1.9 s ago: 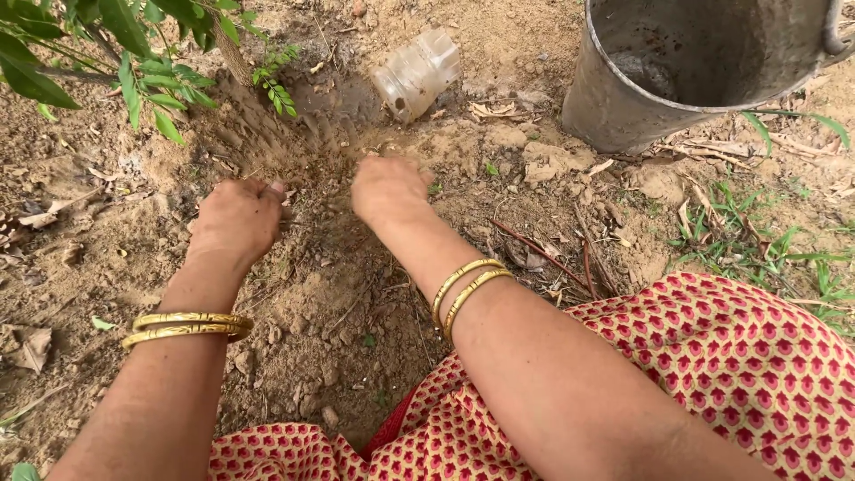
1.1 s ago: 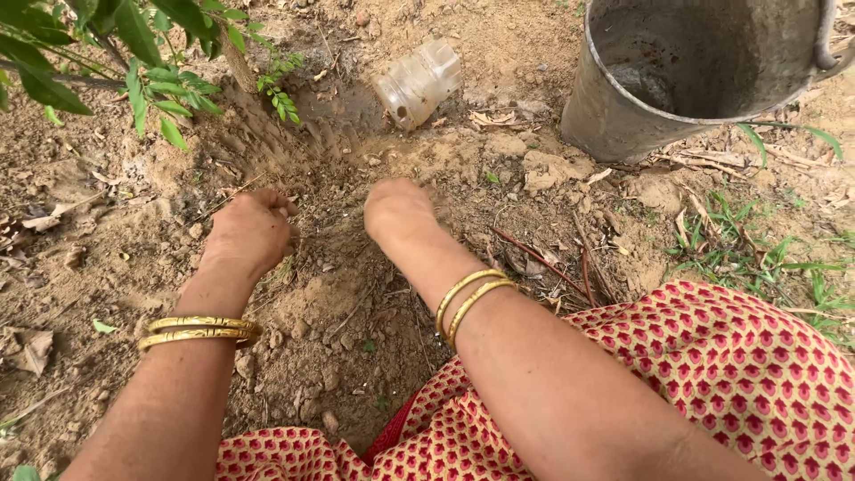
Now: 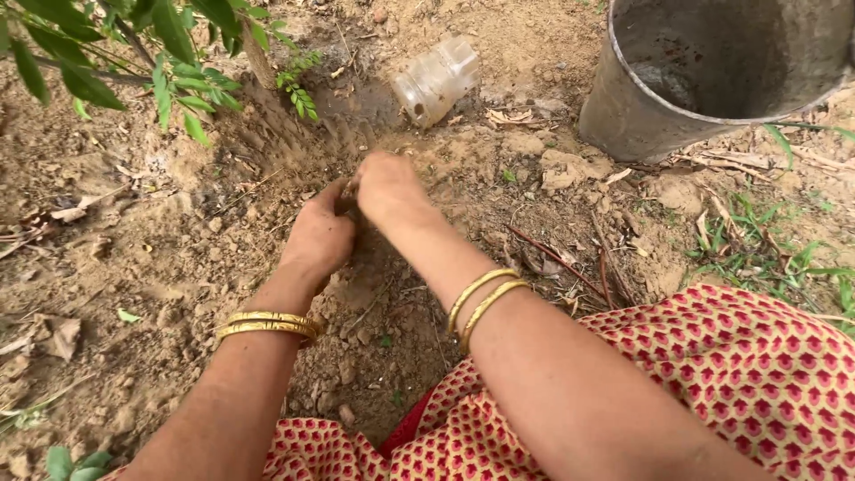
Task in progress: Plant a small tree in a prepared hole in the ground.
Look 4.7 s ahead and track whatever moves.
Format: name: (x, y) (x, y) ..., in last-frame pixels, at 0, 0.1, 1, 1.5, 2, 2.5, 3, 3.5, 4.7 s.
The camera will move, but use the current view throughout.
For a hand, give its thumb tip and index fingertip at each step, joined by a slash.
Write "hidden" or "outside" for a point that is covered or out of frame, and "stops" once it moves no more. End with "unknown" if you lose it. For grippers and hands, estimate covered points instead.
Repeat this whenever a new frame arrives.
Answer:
small green weed sprig: hidden hidden (310, 168) (308, 172) (310, 171) (307, 172) (317, 174) (314, 175) (339, 181)
left hand: (348, 225)/(345, 180) (344, 213)/(338, 178) (323, 184)/(331, 185) (318, 187)/(324, 190) (320, 185)/(327, 191) (317, 185)/(323, 190) (327, 189)/(330, 197) (320, 188)/(327, 194) (347, 198)/(349, 199)
right hand: (370, 180)/(365, 180) (364, 187)/(352, 179) (353, 197)/(336, 154) (389, 194)/(406, 170) (412, 188)/(421, 185) (346, 172)/(337, 170) (359, 177)/(395, 139) (432, 156)/(449, 134) (374, 215)/(372, 217)

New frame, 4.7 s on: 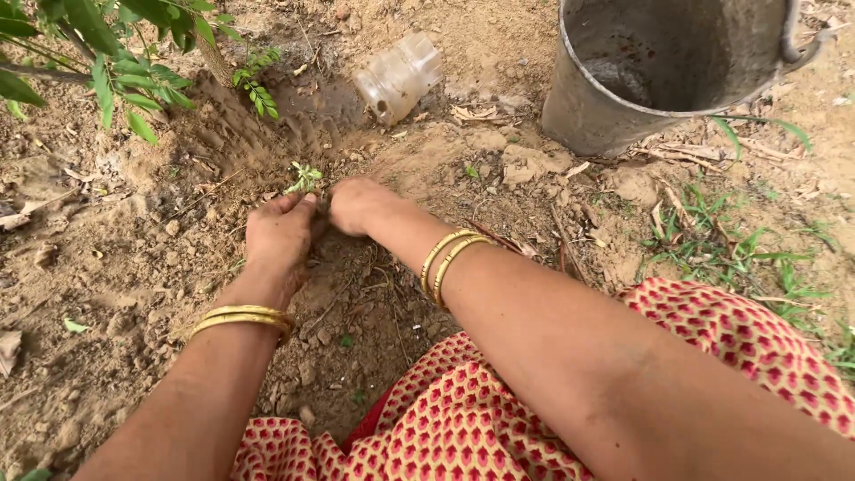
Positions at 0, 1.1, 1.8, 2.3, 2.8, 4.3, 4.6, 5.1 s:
small green weed sprig: (305, 178) (294, 168) (270, 155) (265, 158) (177, 166) (221, 167) (218, 157) hidden
left hand: (313, 195)/(316, 195) (294, 193)/(297, 190) (277, 185)/(289, 185) (267, 184)/(278, 182) (169, 185)/(182, 185) (232, 173)/(239, 192) (230, 190)/(230, 178) (225, 198)/(225, 187)
right hand: (343, 212)/(342, 214) (308, 209)/(309, 204) (282, 191)/(274, 182) (277, 216)/(284, 179) (187, 295)/(196, 260) (221, 197)/(224, 191) (234, 203)/(229, 167) (229, 202)/(214, 181)

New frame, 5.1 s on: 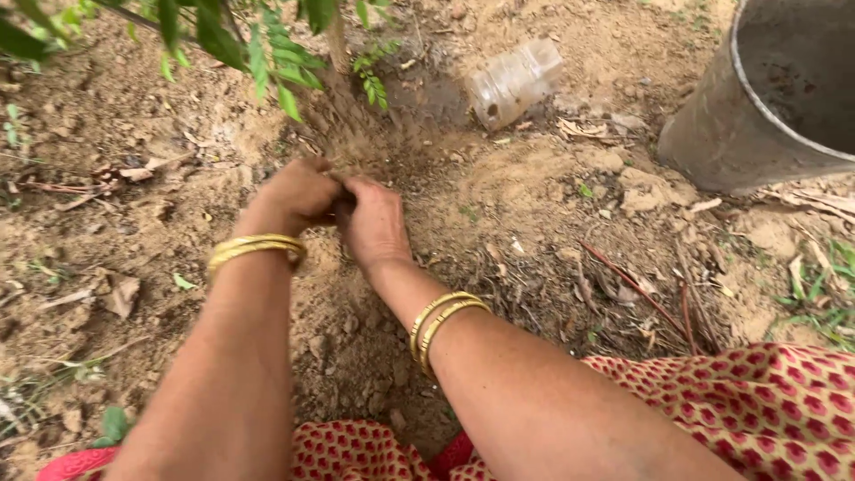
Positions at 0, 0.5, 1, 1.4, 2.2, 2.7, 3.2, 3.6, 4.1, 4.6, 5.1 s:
clear cut plastic bottle: (514, 84) (514, 84) (514, 84) (514, 84) (514, 84) (514, 84) (514, 84) (514, 84) (527, 65) (536, 78) (536, 78)
left hand: (339, 192)/(336, 180) (379, 149)/(389, 152) (539, 152)/(546, 155) (641, 155)/(655, 150) (461, 168)/(455, 173) (435, 157)/(387, 149) (418, 133)/(355, 117) (399, 136)/(328, 116) (398, 137)/(379, 111) (353, 169)/(315, 153) (345, 165)/(299, 156)
right hand: (347, 198)/(336, 175) (387, 161)/(380, 145) (555, 154)/(551, 150) (603, 147)/(623, 180) (486, 188)/(480, 170) (421, 212)/(423, 214) (422, 198)/(424, 169) (424, 135)/(450, 104) (427, 136)/(428, 121) (398, 149)/(418, 124) (406, 122)/(434, 109)

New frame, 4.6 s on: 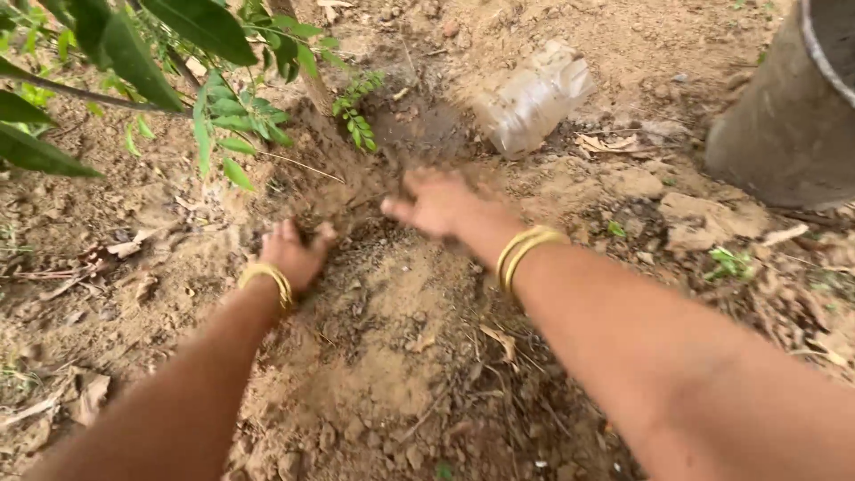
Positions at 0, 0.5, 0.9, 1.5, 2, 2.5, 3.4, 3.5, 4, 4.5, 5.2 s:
clear cut plastic bottle: (533, 100) (533, 100) (533, 100) (533, 100) (542, 92) (577, 103) stops
left hand: (337, 227)/(300, 211) (327, 225)/(286, 214) (325, 215)/(291, 205) (341, 239)/(322, 219) (359, 242)/(320, 220) (356, 238)/(318, 220) (360, 233)/(305, 212) (361, 238)/(303, 214) (354, 234)/(309, 220) (346, 248)/(324, 226) (337, 249)/(315, 227)
right hand: (379, 203)/(404, 169) (385, 174)/(421, 150) (343, 232)/(360, 240) (372, 241)/(363, 205) (421, 174)/(451, 131) (397, 248)/(381, 233) (334, 209)/(349, 157) (336, 208)/(341, 164) (321, 195)/(318, 144) (257, 201)/(288, 175) (285, 205)/(289, 176)

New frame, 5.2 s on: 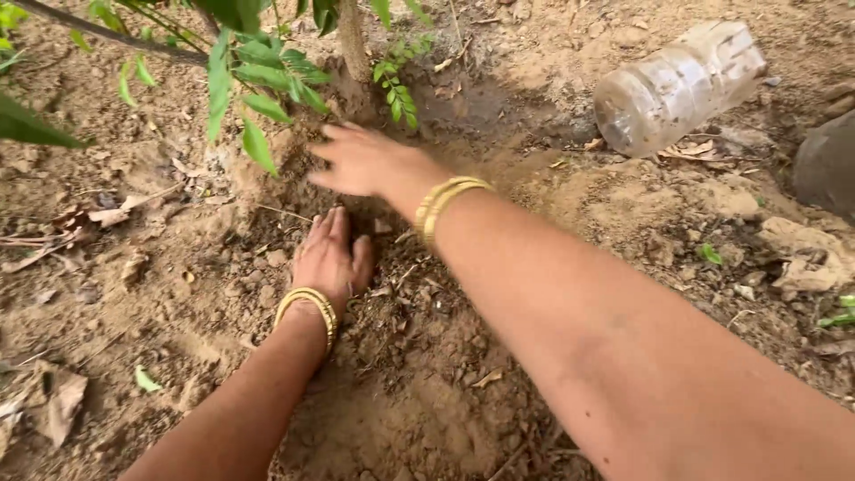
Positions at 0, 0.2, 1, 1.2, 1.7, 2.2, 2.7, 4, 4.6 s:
left hand: (363, 236)/(337, 209) (345, 220)/(298, 201) (370, 235)/(309, 211) (366, 241)/(314, 210) (370, 234)/(313, 210) (354, 233)/(314, 212) (354, 232)/(314, 216) (347, 199)/(365, 220) (344, 209)/(356, 216)
right hand: (309, 181)/(312, 147) (350, 212)/(331, 180) (364, 181)/(317, 158) (332, 185)/(295, 150) (311, 167)/(305, 132) (435, 192)/(435, 148) (470, 232)/(459, 188) (393, 287)/(371, 229) (389, 275)/(392, 227)

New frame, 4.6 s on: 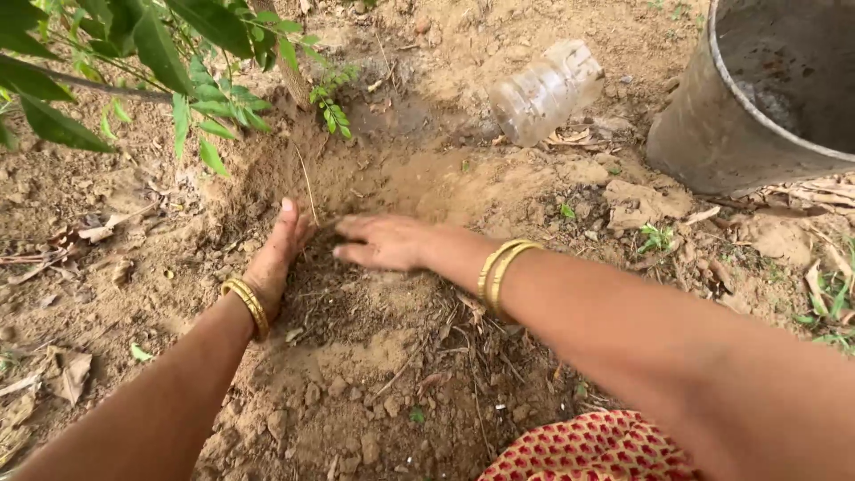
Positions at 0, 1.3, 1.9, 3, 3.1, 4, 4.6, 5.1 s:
left hand: (290, 200)/(308, 212) (315, 229)/(273, 208) (320, 216)/(280, 196) (328, 206)/(293, 188) (329, 207)/(294, 187) (321, 201)/(319, 174) (320, 201)/(306, 175) (313, 139)/(269, 130)
right hand: (332, 251)/(336, 217) (380, 151)/(422, 97) (363, 161)/(372, 99) (348, 133)/(356, 90) (320, 142)/(344, 98) (342, 169)/(327, 143) (332, 181)/(312, 168) (343, 149)/(349, 120)

